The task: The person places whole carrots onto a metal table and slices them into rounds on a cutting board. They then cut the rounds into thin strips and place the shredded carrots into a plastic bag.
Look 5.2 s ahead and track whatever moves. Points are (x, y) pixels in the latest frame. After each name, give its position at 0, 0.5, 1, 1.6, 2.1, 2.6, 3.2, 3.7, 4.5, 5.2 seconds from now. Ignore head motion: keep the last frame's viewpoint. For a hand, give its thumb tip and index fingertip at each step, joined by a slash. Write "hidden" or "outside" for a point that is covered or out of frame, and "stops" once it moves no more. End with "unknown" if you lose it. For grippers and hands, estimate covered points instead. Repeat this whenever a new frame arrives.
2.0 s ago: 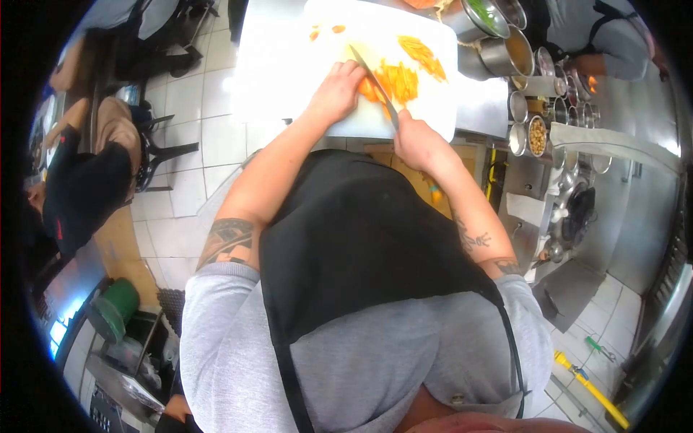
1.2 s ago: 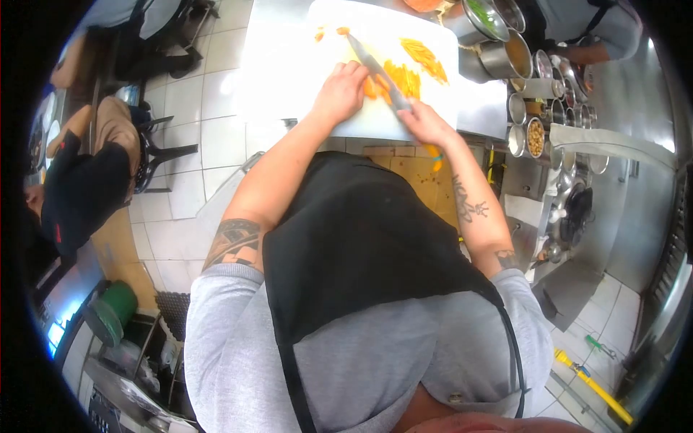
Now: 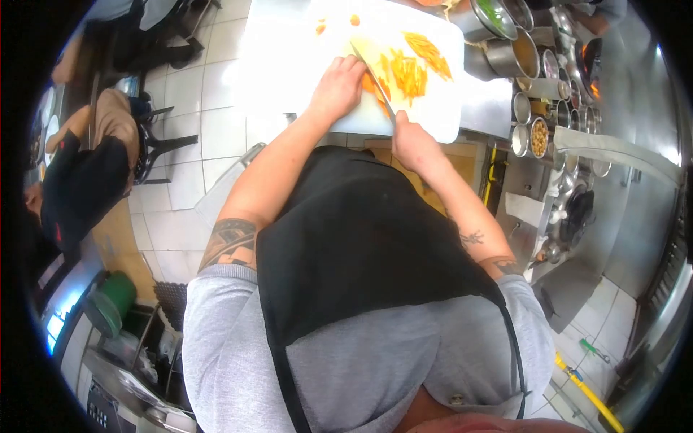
chef's knife with yellow handle: (387, 103) (382, 95) (385, 96) (376, 91) (378, 101) (369, 88) (407, 77) (447, 110) (390, 117) (435, 101)
large pile of carrot strips: (407, 75) (407, 75) (407, 75) (407, 75) (407, 75) (407, 75) (400, 72) (394, 68) (401, 69) (401, 69)
left hand: (357, 79)/(364, 68) (355, 80)/(362, 71) (351, 79)/(361, 68) (346, 82)/(357, 72) (345, 79)/(356, 69) (342, 81)/(351, 74) (367, 102)/(388, 78) (423, 123)/(452, 94) (332, 69)/(304, 43) (363, 31)/(332, 0)
right hand: (403, 136)/(403, 127) (395, 125)/(395, 118) (401, 127)/(401, 119) (391, 119)/(389, 111) (395, 131)/(395, 123) (385, 118)/(384, 111) (415, 109)/(428, 92) (453, 133)/(482, 106) (405, 135)/(403, 131) (443, 135)/(440, 129)

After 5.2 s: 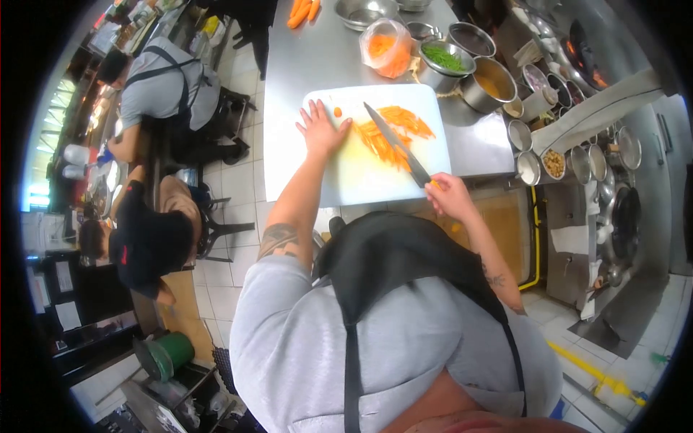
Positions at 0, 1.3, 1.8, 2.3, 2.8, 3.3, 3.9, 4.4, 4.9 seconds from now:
chef's knife with yellow handle: (412, 160) (435, 144) (427, 153) (439, 150) (431, 162) (449, 164) (444, 173) (447, 173) (444, 149)
plastic bag of shredded carrot: (387, 49) (386, 46) (382, 71) stops
large pile of carrot strips: (382, 144) (382, 144) (382, 144) (382, 144) (380, 128) (396, 137) (388, 128) (385, 137) (385, 137)
small pile of carrot strips: (405, 120) (405, 120) (403, 123) (389, 63) hidden hidden hidden hidden hidden
left hand: (345, 120)/(315, 101) (372, 67)/(373, 61) (407, 101)/(402, 97) (416, 70)/(406, 55) (421, 160)/(419, 126) (408, 162)/(403, 118) (412, 132)/(408, 129) (402, 44)/(402, 49) (381, 84)/(380, 77)
right hand: (425, 187)/(425, 183) (437, 166)/(442, 159) (431, 174)/(435, 167) (438, 167)/(443, 165) (440, 173)/(433, 177) (450, 181)/(450, 181) (442, 187)/(443, 187) (448, 188)/(448, 188) (445, 165)/(450, 161)

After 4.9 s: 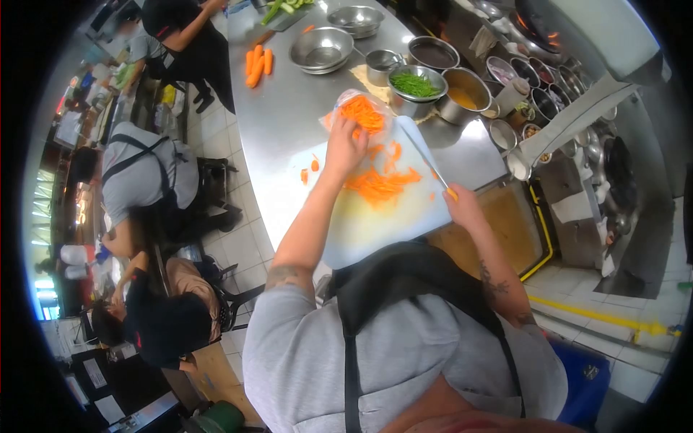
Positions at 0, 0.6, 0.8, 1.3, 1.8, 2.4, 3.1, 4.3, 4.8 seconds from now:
chef's knife with yellow handle: (439, 179) (428, 181) (433, 191) (439, 208) (431, 205) (429, 215) (423, 213) (376, 200) (434, 186)
large pile of carrot strips: (380, 184) (389, 182) (385, 179) (390, 181) (396, 183) (378, 187) (398, 194) (378, 142) (354, 122)
left hand: (363, 134)/(359, 127) (380, 201)/(374, 172) (401, 220)/(401, 184) (392, 208)/(379, 170) (401, 202)/(387, 159) (409, 238)/(413, 191) (411, 204)/(402, 171) (385, 145)/(384, 139) (360, 127)/(357, 121)
right hand: (444, 194)/(446, 188) (439, 196)/(440, 188) (448, 207)/(446, 211) (456, 221)/(451, 225) (433, 231)/(437, 218) (444, 245)/(452, 223) (424, 233)/(421, 235) (374, 197)/(376, 202) (439, 207)/(438, 205)

